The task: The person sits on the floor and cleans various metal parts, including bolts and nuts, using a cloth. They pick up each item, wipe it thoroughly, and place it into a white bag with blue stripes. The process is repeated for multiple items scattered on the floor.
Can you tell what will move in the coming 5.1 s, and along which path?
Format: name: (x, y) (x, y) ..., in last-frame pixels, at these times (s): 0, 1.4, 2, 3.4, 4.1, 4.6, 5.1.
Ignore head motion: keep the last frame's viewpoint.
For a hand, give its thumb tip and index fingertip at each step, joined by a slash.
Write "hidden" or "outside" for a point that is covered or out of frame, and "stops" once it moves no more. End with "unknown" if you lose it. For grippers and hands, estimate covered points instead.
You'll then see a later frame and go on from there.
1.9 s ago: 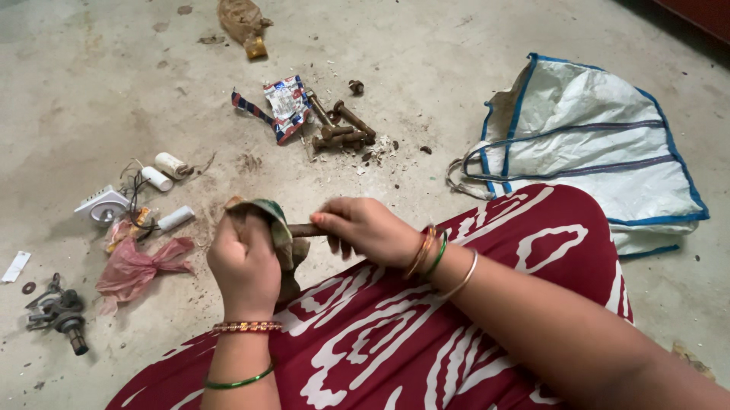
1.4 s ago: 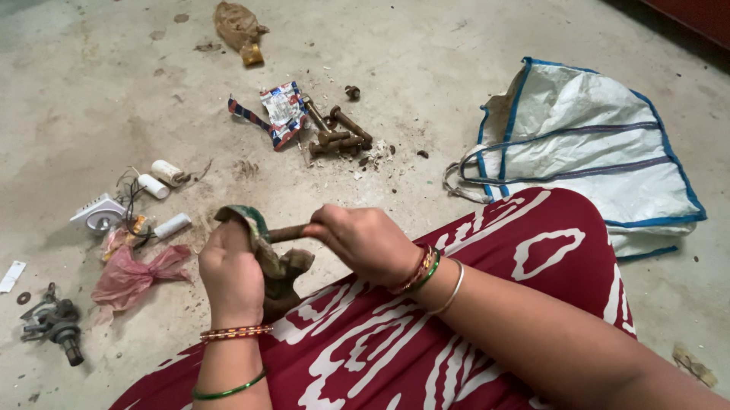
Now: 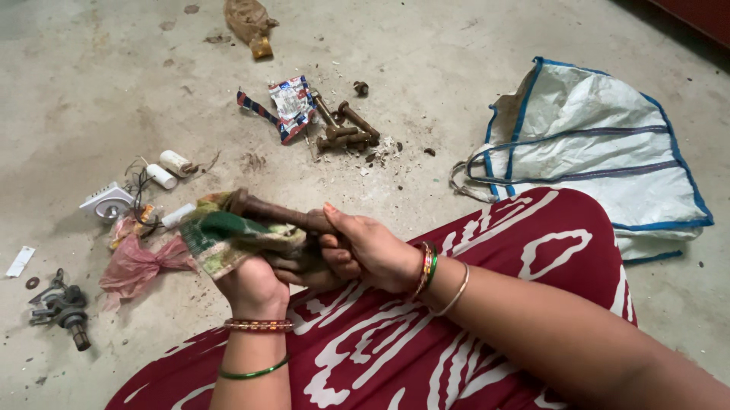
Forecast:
green patterned cloth: (237, 239) (342, 256) (338, 257) (357, 264) (361, 287) (373, 277) (455, 212)
long rusty bolt: (283, 214) hidden (348, 274) (359, 217) (351, 222) (371, 203) (480, 169)
white bag with blue stripes: (593, 154) (593, 154) (593, 154) (593, 154) (593, 154) (588, 152) (635, 150)
left hand: (229, 213)/(232, 195) (331, 228)/(349, 251) (329, 225)/(354, 238) (334, 228)/(370, 233) (345, 237)/(355, 249) (362, 229)/(371, 240) (463, 183)/(464, 199)
right hand: (330, 207)/(333, 241) (325, 216)/(350, 233) (340, 204)/(349, 224) (360, 175)/(369, 180) (419, 168)/(440, 170) (435, 163)/(439, 159) outside

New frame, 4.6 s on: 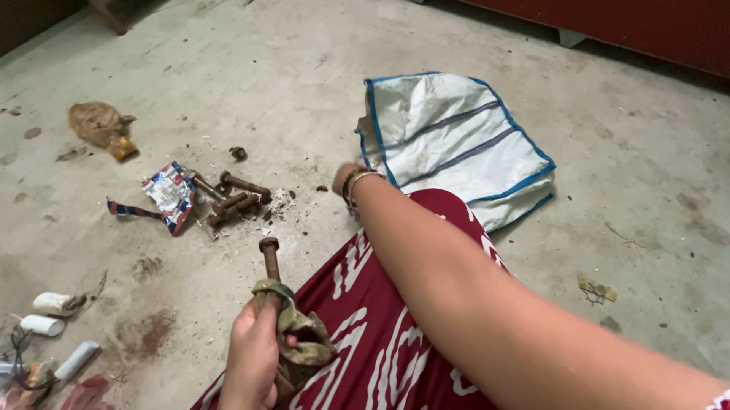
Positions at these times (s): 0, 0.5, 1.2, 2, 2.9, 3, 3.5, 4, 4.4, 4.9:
green patterned cloth: (299, 339) (352, 245) (444, 169) (172, 336) (202, 334) (206, 331) (206, 329) (199, 330) (163, 344) (252, 314)
long rusty bolt: (273, 268) (360, 197) hidden hidden hidden hidden hidden hidden hidden hidden
rusty hex bolt: (234, 210) (234, 210) (234, 210) (234, 210) (234, 210) (227, 230) (221, 242) (179, 236) (228, 280) (220, 299)
white bag with blue stripes: (454, 142) (472, 140) (461, 122) (436, 149) stops
left hand: (272, 296)/(285, 303) (350, 216)/(356, 230) (446, 146)/(437, 151) (117, 320)/(146, 298) (164, 317)/(189, 310) (170, 314)/(192, 310) (169, 313)/(190, 307) (155, 316)/(181, 309) (91, 343)/(140, 307) (215, 304)/(223, 320)
right hand: (339, 193)/(342, 187) (540, 26)/(552, 14) (562, 17)/(560, 15) (259, 215)/(243, 199) (261, 234)/(242, 230) (261, 239)/(246, 236) (249, 255)/(247, 234) (212, 240)/(212, 245) (213, 306)/(246, 292) (263, 317)/(270, 306)

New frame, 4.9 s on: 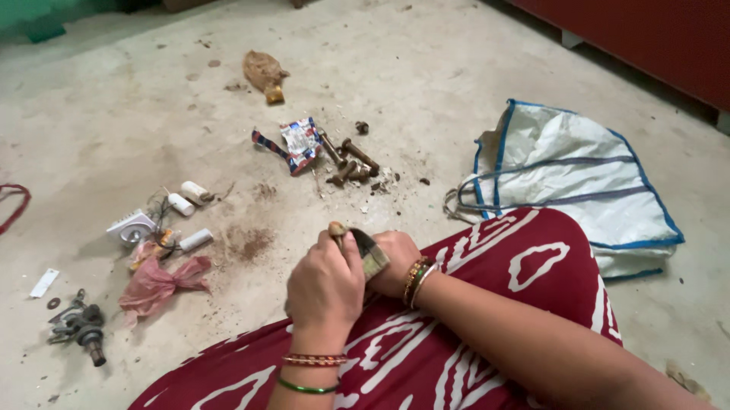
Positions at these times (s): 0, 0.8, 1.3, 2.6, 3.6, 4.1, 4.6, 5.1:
green patterned cloth: (367, 254) (303, 256) (304, 253) (281, 252) (286, 252) (284, 256) (348, 276) (361, 291)
rusty hex bolt: (340, 233) (347, 237) (317, 250) (301, 251) (303, 253) (301, 249) (330, 238) (350, 261)
left hand: (347, 231)/(340, 250) (312, 245)/(325, 241) (287, 235)/(300, 228) (267, 233)/(286, 218) (276, 240)/(299, 221) (271, 248)/(298, 222) (336, 241)/(333, 238) (351, 261)/(340, 272)
right hand: (357, 266)/(365, 260) (344, 248)/(354, 246) (330, 262)/(337, 240) (325, 265)/(323, 262) (331, 256)/(322, 288) (336, 251)/(343, 299) (341, 229)/(349, 235) (338, 229)/(346, 254)

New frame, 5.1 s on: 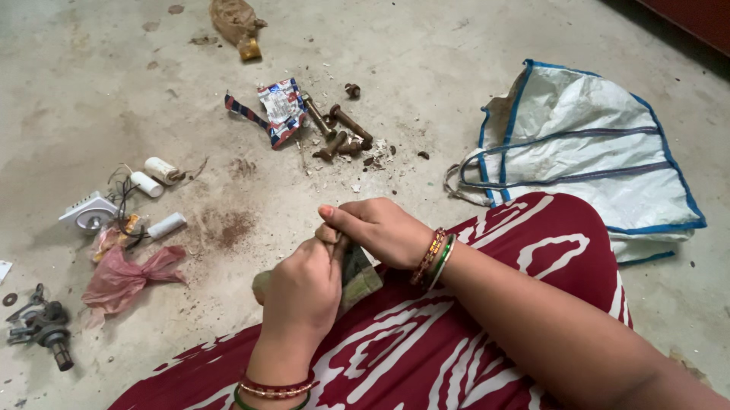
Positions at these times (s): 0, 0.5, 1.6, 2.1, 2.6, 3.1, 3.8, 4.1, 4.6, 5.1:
green patterned cloth: (354, 277) (344, 298) (356, 279) (357, 307) (363, 304) (347, 320) (342, 287) (341, 274) (418, 227) (538, 188)
rusty hex bolt: (340, 245) hidden (362, 211) (360, 225) (360, 243) (355, 236) (342, 230) (338, 230) (432, 175) (568, 152)
white bag with blue stripes: (586, 151) (586, 151) (586, 151) (586, 151) (586, 151) (586, 151) (586, 151) (586, 151) (612, 168) (625, 132)
left hand: (341, 244)/(329, 256) (334, 240)/(362, 268) (350, 249)/(346, 261) (344, 255)/(363, 266) (365, 258)/(341, 263) (329, 251)/(358, 270) (337, 242)/(334, 257) (331, 243)/(335, 249) (426, 190)/(420, 205) (562, 162)/(549, 169)
right hand: (325, 210)/(336, 235) (347, 224)/(355, 236) (373, 159)/(387, 179) (359, 175)/(361, 187) (357, 206)/(385, 225) (353, 198)/(361, 204) (440, 134)/(450, 129) (431, 153)/(440, 154) (708, 15)/outside outside

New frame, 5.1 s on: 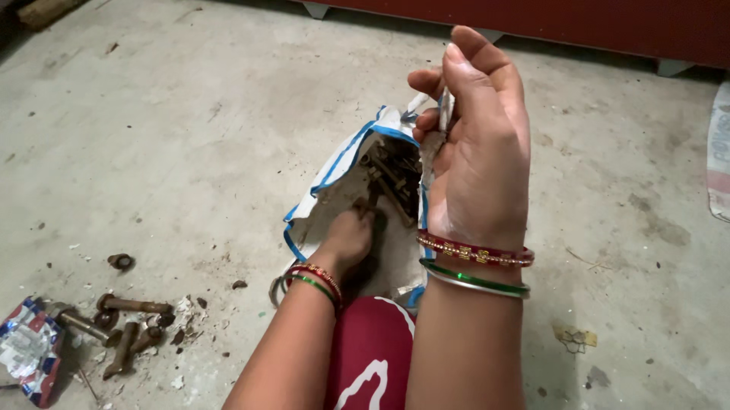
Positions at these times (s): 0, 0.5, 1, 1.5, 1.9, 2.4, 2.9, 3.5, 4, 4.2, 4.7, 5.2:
green patterned cloth: (367, 245) (382, 250) outside outside outside outside outside outside outside outside outside outside
rusty round-headed bolt: (137, 306) (137, 306) (137, 306) (137, 306) (145, 298) (152, 331) outside outside outside outside outside outside
white bag with blue stripes: (376, 199) (361, 211) (369, 232) stops
left hand: (370, 211)/(369, 217) (379, 224)/(386, 221) outside outside outside outside outside outside outside outside outside outside
right hand: (464, 56)/(458, 34) (352, 82)/(381, 55) (302, 119)/(400, 55) (171, 324)/(145, 307) (192, 320)/(167, 308) (147, 341)/(158, 339) outside outside outside outside outside outside

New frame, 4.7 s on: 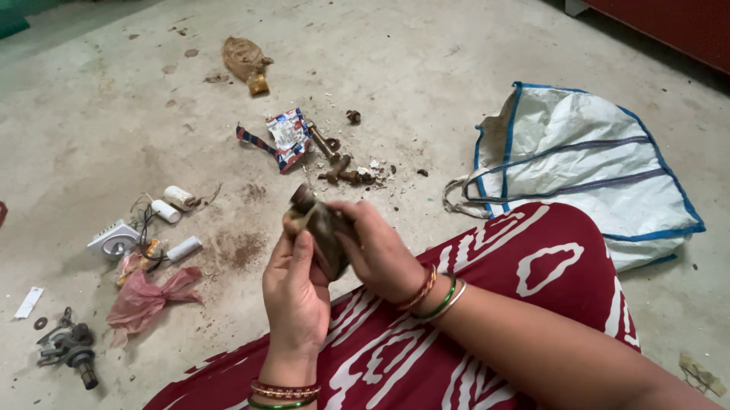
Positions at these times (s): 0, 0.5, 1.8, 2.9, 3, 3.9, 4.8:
green patterned cloth: (325, 237) (323, 244) (294, 236) (292, 240) (292, 240) (317, 241) (369, 289)
rusty round-headed bolt: (319, 216) (317, 221) (290, 256) (284, 255) (284, 255) (286, 236) (362, 236)
left hand: (301, 236)/(311, 220) (306, 243)/(319, 225) (245, 234)/(288, 236) (248, 237)/(278, 239) (250, 233)/(289, 242) (294, 238)/(315, 243) (359, 253)/(372, 269)
right hand: (337, 237)/(331, 204) (335, 241)/(332, 215) (321, 257)/(308, 288) (321, 259)/(316, 278) (325, 251)/(322, 283) (332, 246)/(335, 283) (357, 211)/(365, 218)

